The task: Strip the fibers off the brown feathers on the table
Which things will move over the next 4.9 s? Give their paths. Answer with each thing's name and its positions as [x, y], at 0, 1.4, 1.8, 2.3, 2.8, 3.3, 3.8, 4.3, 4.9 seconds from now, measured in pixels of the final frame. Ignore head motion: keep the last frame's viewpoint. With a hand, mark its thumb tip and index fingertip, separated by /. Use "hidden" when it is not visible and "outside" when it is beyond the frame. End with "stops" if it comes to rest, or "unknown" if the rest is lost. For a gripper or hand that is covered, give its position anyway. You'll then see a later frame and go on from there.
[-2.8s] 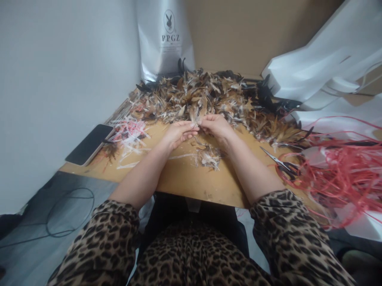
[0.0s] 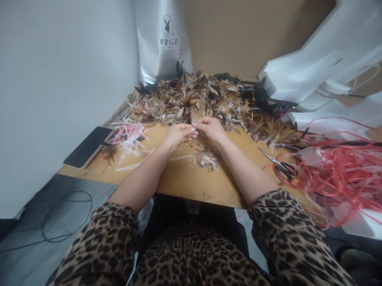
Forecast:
bunch of brown feathers: [197, 112] [190, 112] [189, 111] [191, 111] [192, 111] [191, 112] [179, 108] [178, 108] [188, 111]
left hand: [196, 129]/[196, 130] [190, 123]/[191, 122] [188, 123]/[189, 120] [189, 123]/[191, 122] [191, 124]/[192, 123] [194, 125]/[193, 126] [183, 117]/[182, 118] [184, 118]/[183, 119] [190, 121]/[189, 122]
right hand: [192, 124]/[197, 127] [193, 118]/[196, 119] [192, 118]/[194, 120] [192, 119]/[195, 121] [191, 120]/[195, 122] [190, 120]/[194, 122] [199, 114]/[199, 115] [196, 118]/[196, 120] [190, 118]/[195, 120]

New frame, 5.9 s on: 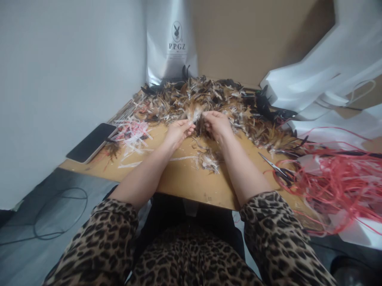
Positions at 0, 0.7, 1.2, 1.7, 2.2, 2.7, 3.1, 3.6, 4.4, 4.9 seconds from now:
right hand: [201, 113]/[205, 117] [192, 118]/[197, 121] [212, 110]/[211, 113] [209, 112]/[210, 115] [199, 121]/[199, 124] [195, 120]/[197, 123] [196, 119]/[201, 122] [194, 120]/[199, 123] [209, 113]/[206, 112] [201, 117]/[206, 119]

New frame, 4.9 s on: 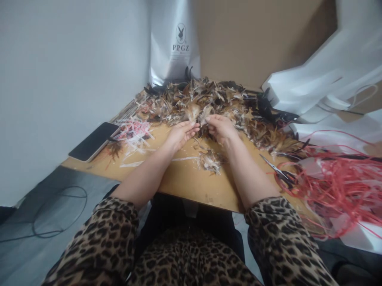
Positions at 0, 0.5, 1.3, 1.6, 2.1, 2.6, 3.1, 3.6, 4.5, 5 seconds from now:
bunch of brown feathers: [192, 112] [197, 114] [198, 114] [200, 115] [190, 111] [190, 110] [191, 111] [196, 112] [197, 115] [198, 114]
right hand: [204, 118]/[208, 119] [203, 116]/[206, 120] [199, 121]/[204, 127] [199, 122]/[205, 128] [213, 120]/[211, 119] [209, 121]/[206, 121] [205, 120]/[204, 121] [215, 107]/[218, 113] [205, 112]/[209, 116] [199, 120]/[203, 123]

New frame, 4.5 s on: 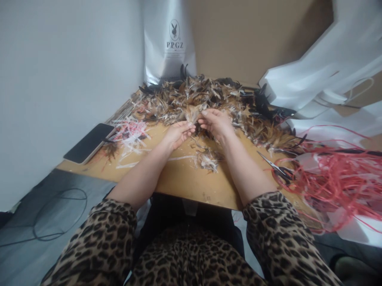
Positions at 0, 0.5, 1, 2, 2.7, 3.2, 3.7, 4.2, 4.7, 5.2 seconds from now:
bunch of brown feathers: [192, 114] [193, 113] [193, 114] [190, 112] [185, 110] [190, 112] [194, 114] [191, 112] stops
right hand: [200, 111]/[205, 114] [194, 119]/[198, 121] [195, 118]/[199, 121] [201, 116]/[201, 117] [201, 119]/[199, 120] [206, 110]/[207, 113] [197, 118]/[200, 119] [194, 121]/[196, 121] stops

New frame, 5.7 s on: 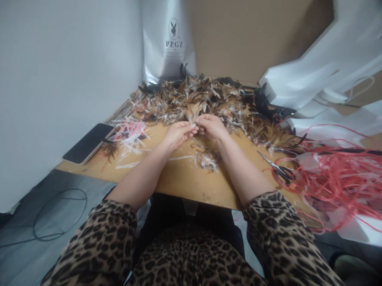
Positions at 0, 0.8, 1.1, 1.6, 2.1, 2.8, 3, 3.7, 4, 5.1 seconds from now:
bunch of brown feathers: [192, 113] [191, 112] [192, 112] [192, 112] [192, 112] [189, 112] [193, 114] [193, 113] [194, 113] [181, 105]
left hand: [195, 126]/[196, 127] [195, 124]/[194, 125] [197, 125]/[196, 126] [197, 126]/[195, 127] [197, 125]/[193, 127] [194, 123]/[193, 124] [196, 126]/[195, 127] [197, 126]/[196, 128] [198, 126]/[197, 128] [186, 116]/[186, 119]
right hand: [194, 120]/[198, 121] [198, 127]/[196, 116] [199, 133]/[194, 129] [197, 133]/[195, 129] [194, 135]/[192, 128] [198, 121]/[201, 123] [198, 122]/[200, 124] [195, 119]/[198, 122] [195, 119]/[199, 123] [206, 130]/[202, 130]

